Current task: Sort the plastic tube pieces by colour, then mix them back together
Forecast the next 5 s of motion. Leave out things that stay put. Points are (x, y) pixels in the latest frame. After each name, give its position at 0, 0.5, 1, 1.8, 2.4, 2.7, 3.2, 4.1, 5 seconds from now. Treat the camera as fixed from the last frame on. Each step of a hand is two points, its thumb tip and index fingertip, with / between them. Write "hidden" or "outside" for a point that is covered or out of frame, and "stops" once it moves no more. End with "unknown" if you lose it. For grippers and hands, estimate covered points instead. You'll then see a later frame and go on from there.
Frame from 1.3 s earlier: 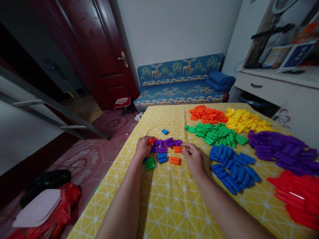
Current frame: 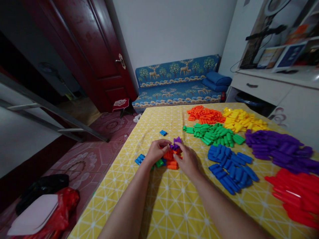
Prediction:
orange double tube piece: (172, 165) (172, 165) (172, 165) (172, 165) (170, 156) (177, 143) (174, 145) (206, 117) hidden
orange ribbed tube piece: (170, 156) (177, 160) (177, 160) (177, 160) (176, 157) (176, 156) (175, 154) (179, 153) (177, 159)
orange triple tube piece: (167, 157) (169, 159) (169, 159) (169, 159) (167, 148) (170, 143) (170, 145) (171, 146) (171, 149)
left hand: (170, 147)/(172, 143) (174, 151)/(172, 149) (170, 143)/(170, 152) (167, 140)/(170, 144) (162, 138)/(166, 139) (171, 147)/(172, 140) (167, 149)/(173, 142) (169, 147)/(173, 144) (166, 149)/(173, 145)
right hand: (175, 153)/(175, 142) (180, 147)/(182, 141) (177, 151)/(179, 144) (186, 129)/(187, 126) (172, 159)/(167, 151) (176, 143)/(175, 140) (172, 145)/(172, 143) (204, 112)/(206, 112) (180, 160)/(176, 158)

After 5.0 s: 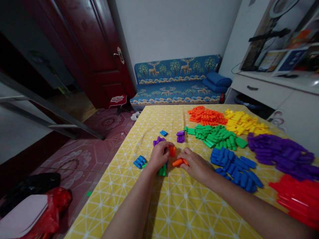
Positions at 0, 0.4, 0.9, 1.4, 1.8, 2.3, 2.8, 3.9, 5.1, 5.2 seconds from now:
orange ribbed tube piece: (179, 162) (190, 141) (191, 126) hidden hidden hidden hidden hidden hidden hidden
orange triple tube piece: (172, 151) (172, 151) (172, 150) (172, 151) (172, 150) (172, 147) (172, 148) (175, 154) (178, 155) (178, 156)
purple double tube piece: (180, 133) (180, 133) (180, 133) (180, 133) (180, 133) (180, 133) (179, 131) (209, 168) hidden hidden
purple triple tube piece: (181, 139) (181, 139) (181, 139) (181, 139) (181, 139) (181, 139) (180, 139) (189, 175) stops
right hand: (182, 163)/(177, 161) (186, 141)/(187, 143) (188, 121)/(189, 122) (191, 123)/(191, 119) (183, 126)/(182, 122) (175, 121)/(179, 118) (175, 134)/(176, 128) (196, 162)/(195, 157) (270, 134)/(271, 131) (241, 142)/(239, 138)

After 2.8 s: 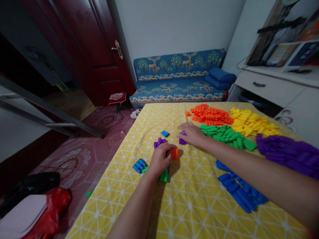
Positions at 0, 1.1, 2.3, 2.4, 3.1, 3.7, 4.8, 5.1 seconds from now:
orange triple tube piece: (174, 153) (185, 169) (188, 171) (188, 172) (191, 181) (190, 181) (203, 199) (203, 199)
purple double tube piece: (183, 134) (207, 167) hidden hidden hidden hidden hidden hidden
purple triple tube piece: (182, 141) (193, 180) (193, 180) (193, 180) (223, 160) hidden hidden hidden
purple ribbed tube piece: (162, 141) (162, 141) (162, 141) (162, 141) (162, 141) (162, 141) (172, 150) (177, 154)
left hand: (169, 154)/(178, 148) (169, 152)/(176, 148) (170, 152)/(177, 149) (171, 152)/(176, 148) (179, 157)/(181, 154) (179, 156)/(181, 154) (168, 153)/(174, 146) (178, 160)/(180, 151)
right hand: (177, 135)/(177, 128) (201, 168)/(200, 162) (284, 137)/(285, 132) (251, 146)/(249, 141) (222, 162)/(217, 155) unknown

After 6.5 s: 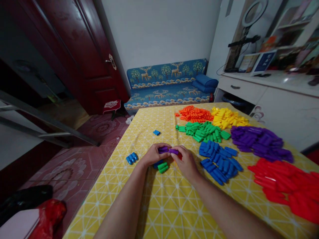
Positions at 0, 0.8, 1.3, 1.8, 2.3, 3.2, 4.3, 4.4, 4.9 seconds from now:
blue triple tube piece: (132, 158) (132, 158) (132, 158) (132, 158) (132, 158) (132, 158) (136, 160) (139, 158) (154, 151)
green triple tube piece: hidden hidden hidden hidden hidden hidden (141, 169) (148, 168) (153, 161)
green double tube piece: (163, 167) (163, 167) (163, 167) (163, 167) (163, 167) (163, 167) (163, 167) (163, 167) (178, 151)
orange triple tube piece: (180, 157) (180, 157) (176, 159) (214, 199) (203, 143) hidden hidden hidden hidden
purple ribbed tube piece: (174, 152) (252, 132) hidden hidden hidden hidden hidden hidden hidden
purple double tube piece: (163, 150) (163, 149) (163, 147) (164, 148) (162, 147) (162, 151) (162, 151) (162, 151) (171, 144)
purple double tube piece: hidden hidden hidden hidden hidden (159, 153) (164, 147) stops
left hand: (171, 155)/(171, 149) (170, 153)/(171, 148) (168, 150)/(169, 146) (168, 150)/(169, 146) (168, 150)/(169, 147) (160, 139)/(165, 137) (144, 160)/(139, 147) (158, 171)/(153, 150) (161, 135)/(162, 127)
right hand: (174, 153)/(171, 150) (256, 127)/(257, 128) (175, 173)/(168, 160) (216, 204)/(201, 192) (202, 139)/(200, 135) (160, 162)/(165, 143) (161, 165)/(162, 147) (162, 164)/(161, 147) (174, 152)/(172, 141)

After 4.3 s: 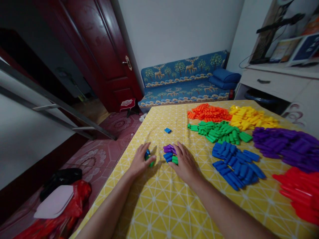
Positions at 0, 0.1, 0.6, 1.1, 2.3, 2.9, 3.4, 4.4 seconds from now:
small blue double tube piece: (168, 130) (168, 130) (168, 131) (158, 139) (194, 142) hidden hidden hidden
blue triple tube piece: (148, 155) (150, 153) (164, 148) (164, 148) (184, 150) (192, 155) (193, 155) (205, 151)
blue double tube piece: (168, 157) (168, 157) (168, 157) (176, 154) hidden (187, 167) (187, 167) (187, 162)
green triple tube piece: (152, 163) (158, 162) (160, 155) stops
green double tube piece: (175, 160) (175, 160) (187, 150) hidden hidden hidden (186, 151) hidden
purple double tube piece: (171, 149) (171, 149) (181, 143) stops
left hand: (155, 156)/(151, 143) (167, 167)/(163, 147) (172, 134)/(173, 125) (162, 140)/(164, 138) (188, 151)/(189, 147) (192, 152)/(197, 147) (192, 151)/(194, 142) (185, 147)/(193, 143)
right hand: (171, 162)/(172, 145) (171, 161)/(172, 144) (184, 151)/(182, 140) (177, 153)/(175, 145) (194, 144)/(196, 136) (215, 155)/(215, 149) (196, 157)/(192, 150) (191, 167)/(184, 158)

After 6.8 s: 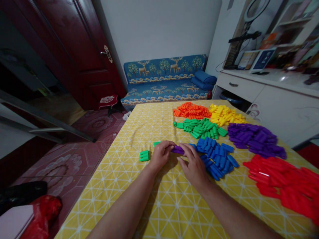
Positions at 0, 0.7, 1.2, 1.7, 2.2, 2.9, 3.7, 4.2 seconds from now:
green double tube piece: (157, 144) (157, 144) (157, 144) (157, 144) (157, 144) (158, 141) (182, 133) hidden
purple double tube piece: (178, 150) (183, 153) (182, 157) (262, 135) hidden hidden hidden hidden
purple double tube piece: hidden (163, 151) (166, 150) (168, 149) (171, 149) (169, 159) (167, 162) (163, 168)
left hand: (174, 147)/(177, 147) (160, 140)/(160, 143) (170, 149)/(170, 146) (168, 149)/(170, 145) (171, 149)/(174, 145) (157, 144)/(159, 137) (149, 142)/(146, 147) (147, 159)/(145, 151)
right hand: (180, 156)/(178, 144) (183, 154)/(180, 151) (178, 157)/(176, 155) (258, 132)/(261, 133) (203, 146)/(200, 139) (168, 159)/(166, 159) (183, 137)/(182, 131) (162, 173)/(158, 167)

